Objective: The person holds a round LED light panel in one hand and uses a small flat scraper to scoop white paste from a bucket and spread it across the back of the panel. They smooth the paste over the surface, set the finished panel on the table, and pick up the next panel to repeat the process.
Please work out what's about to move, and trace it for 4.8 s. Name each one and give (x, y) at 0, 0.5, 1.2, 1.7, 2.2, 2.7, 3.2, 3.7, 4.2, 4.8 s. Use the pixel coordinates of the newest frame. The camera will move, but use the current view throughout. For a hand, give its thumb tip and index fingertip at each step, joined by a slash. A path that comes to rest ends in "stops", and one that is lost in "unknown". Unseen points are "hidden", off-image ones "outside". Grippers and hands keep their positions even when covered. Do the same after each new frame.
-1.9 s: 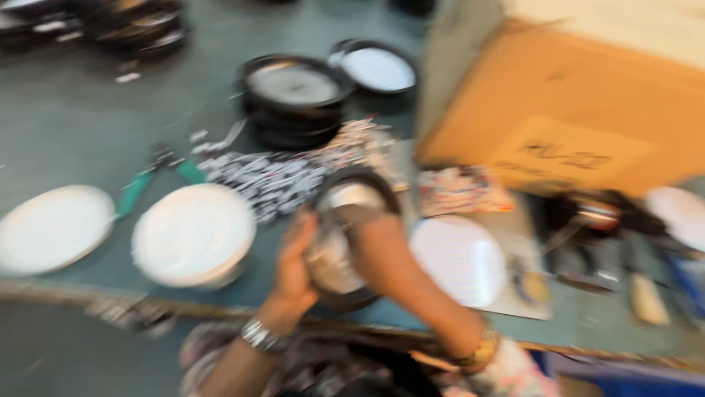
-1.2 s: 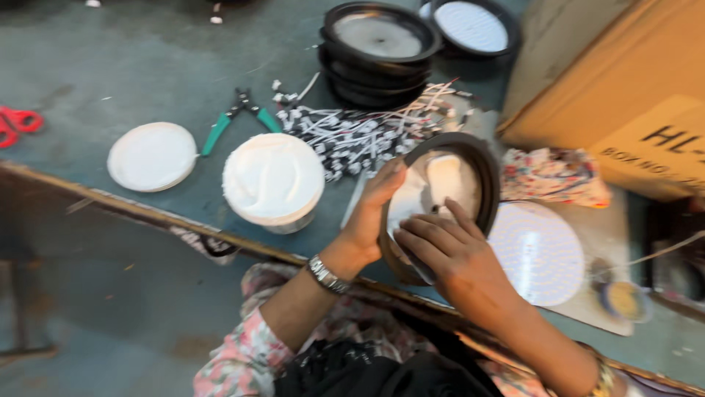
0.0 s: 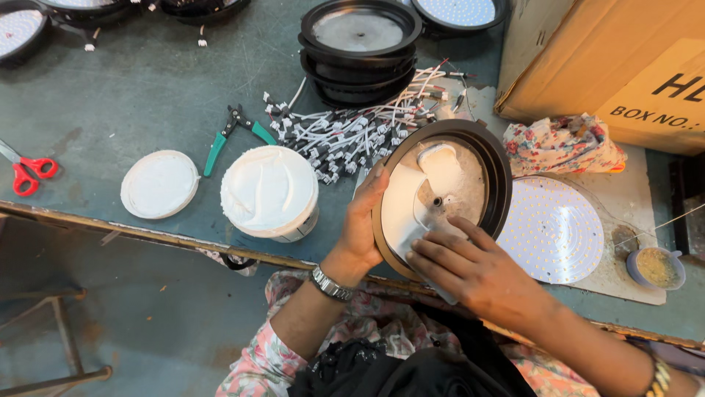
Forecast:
round black light housing: (441, 201) (442, 197) (446, 199) (455, 206) (454, 220) (445, 226) (443, 221) (443, 222) (437, 209) (435, 181)
small flat metal scraper: (427, 265) (417, 219) (414, 194) (451, 271) (474, 201) (484, 209) (478, 196) (489, 211) (482, 228) (437, 237)
left hand: (381, 172)/(406, 157) (382, 171)/(407, 157) (392, 171)/(413, 154) (400, 167)/(424, 154) (407, 178)/(432, 161) (400, 190)/(425, 166) (394, 193)/(418, 164) (394, 198)/(416, 169) (381, 208)/(400, 164) (414, 254)/(384, 181)
right hand: (441, 282)/(410, 251) (430, 240)/(402, 203) (431, 213)/(411, 179) (480, 308)/(434, 266) (493, 220)/(468, 198) (509, 234)/(484, 208) (508, 216)/(482, 195) (506, 221)/(486, 197) (502, 248)/(479, 214) (439, 250)/(440, 226)

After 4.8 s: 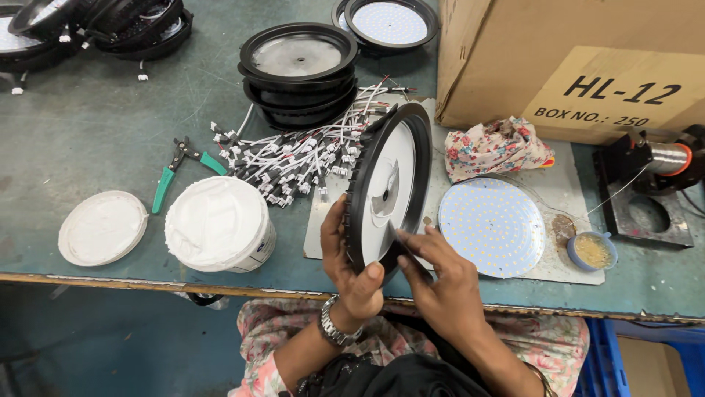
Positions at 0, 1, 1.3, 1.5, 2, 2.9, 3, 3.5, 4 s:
round black light housing: (388, 192) (379, 190) (380, 190) (378, 186) (380, 187) (373, 188) (376, 188) (378, 188) (372, 185)
small flat metal scraper: (399, 245) (430, 206) (383, 192) (387, 262) (382, 234) (385, 263) (408, 250) (378, 261) (394, 226)
left hand: (375, 265)/(341, 197) (354, 242)/(326, 182) (358, 245)/(329, 182) (353, 240)/(327, 180) (368, 252)/(332, 193) (346, 238)/(324, 180) (348, 239)/(325, 181) (361, 247)/(330, 190) (364, 254)/(328, 196)
right hand: (403, 258)/(400, 234) (423, 215)/(409, 189) (407, 205)/(390, 180) (399, 274)/(377, 243) (391, 249)/(385, 224) (399, 268)/(370, 246) (409, 247)/(390, 227) (388, 273)/(375, 246) (394, 235)/(393, 212)

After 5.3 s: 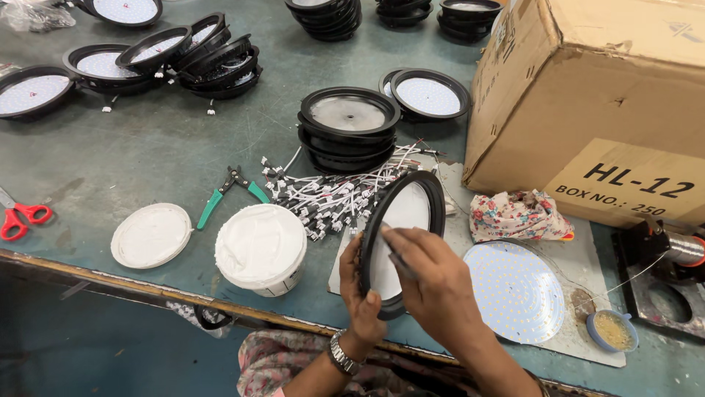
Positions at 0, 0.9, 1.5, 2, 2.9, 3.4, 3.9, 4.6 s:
round black light housing: (401, 244) (407, 244) (419, 245) (421, 251) (398, 279) (412, 269) stops
small flat metal scraper: (399, 256) (424, 210) (403, 318) (427, 222) (520, 285) (697, 362) (691, 351) (681, 345)
round white LED board: (513, 291) (513, 291) (513, 291) (513, 291) (513, 291) (513, 291) (520, 292) (417, 250)
left hand: (372, 291)/(360, 236) (374, 290)/(363, 232) (357, 272)/(367, 220) (367, 272)/(372, 222) (340, 237)/(361, 237) (518, 337)/(561, 275) (523, 362)/(560, 284) (415, 312)/(439, 218)
right hand: (397, 261)/(388, 230) (418, 214)/(416, 196) (417, 330)/(386, 298) (440, 232)/(434, 209) (518, 284)/(514, 273) outside/(697, 354) (704, 366)/(690, 342) (697, 371)/(678, 346)

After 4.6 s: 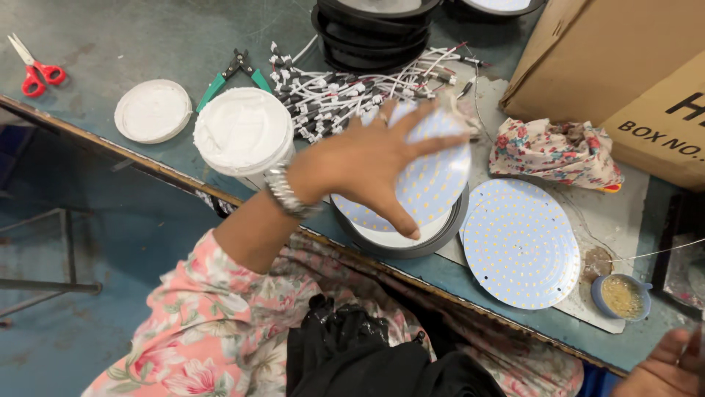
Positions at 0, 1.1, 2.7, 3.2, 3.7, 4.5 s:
round black light housing: (401, 201) (401, 201) outside outside stops
small flat metal scraper: (701, 336) (668, 301) hidden (632, 340) (584, 322) (420, 197)
round white LED board: (403, 168) (395, 187) outside hidden hidden outside
round black light housing: (377, 6) (377, 6) (377, 6) hidden hidden (401, 209)
left hand: (399, 237)/(453, 143) (428, 293)/(431, 219) outside unknown
right hand: outside/(697, 336) (680, 320)/(689, 286) (680, 316)/(681, 298) (641, 351)/(636, 335) (595, 341)/(599, 316) (445, 210)/(408, 189)

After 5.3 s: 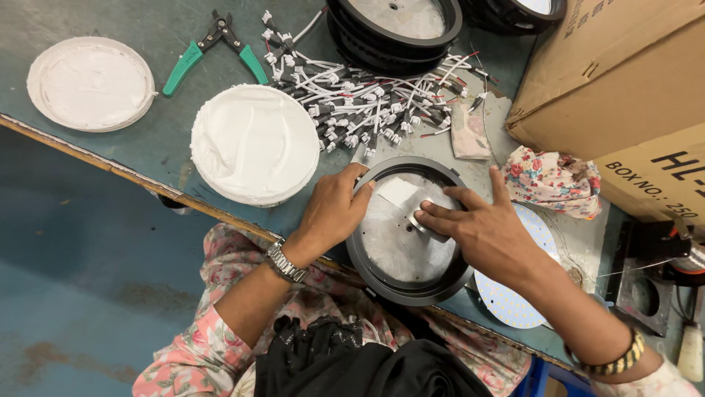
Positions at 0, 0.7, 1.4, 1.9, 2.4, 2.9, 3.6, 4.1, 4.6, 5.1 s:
small flat metal scraper: (427, 224) (460, 140) (337, 13) (323, 46) (274, 89) (275, 133) (323, 66) (293, 68) (270, 99) (273, 141)
round black light housing: (411, 229) (438, 218) (473, 192) (469, 198) (466, 195) (463, 201) (463, 202) (459, 195) (462, 194) (461, 204)
left hand: (371, 184)/(365, 171) (400, 188)/(391, 181) (433, 186)/(419, 163) (447, 197)/(424, 168) (438, 200)/(424, 173) (432, 200)/(420, 173) (429, 203)/(415, 174) (426, 203)/(414, 174) (429, 202)/(417, 173) (424, 204)/(412, 176)
right hand: (465, 231)/(415, 209) (459, 154)/(446, 131) (335, 10)/outside (324, 32)/(316, 16) (270, 90)/(242, 60) (270, 130)/(230, 105) (329, 71)/(325, 45) (305, 57)/(297, 37) (279, 101)/(265, 79) (276, 148)/(275, 141)

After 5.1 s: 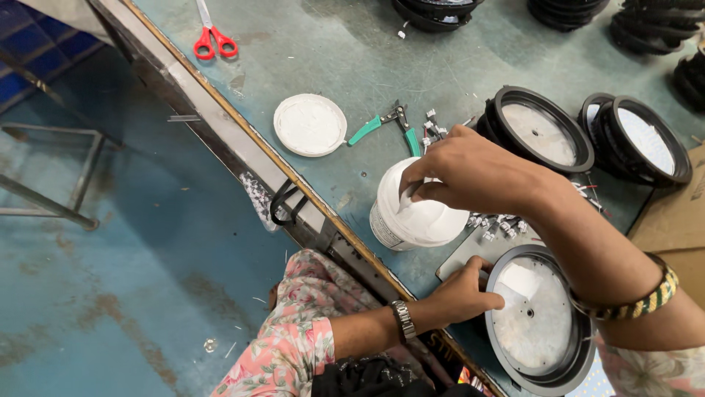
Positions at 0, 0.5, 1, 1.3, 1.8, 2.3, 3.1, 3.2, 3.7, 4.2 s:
small flat metal scraper: (409, 196) (442, 202) (476, 168) (521, 182) (502, 274) (500, 306) (504, 310) (501, 304) (540, 329) (550, 283)
round black light housing: (539, 318) (529, 317) (510, 309) (490, 306) (475, 293) (471, 299) (480, 294) (481, 294) (501, 306) (507, 333)
left hand: (500, 303)/(491, 272) (490, 303)/(481, 269) (480, 294)/(486, 279) (460, 279)/(460, 259) (440, 262)/(458, 266) (435, 268)/(458, 270) (442, 267)/(462, 267) (441, 267)/(461, 268) (463, 300)/(479, 260) (470, 323)/(497, 280)
right hand: (411, 202)/(409, 197) (451, 200)/(433, 200) (474, 173)/(476, 162) (529, 194)/(539, 183) (516, 304)/(509, 281) (525, 340)/(492, 307) (491, 317)/(507, 317) (488, 309)/(508, 313) (531, 335)/(535, 319) (542, 283)/(566, 270)

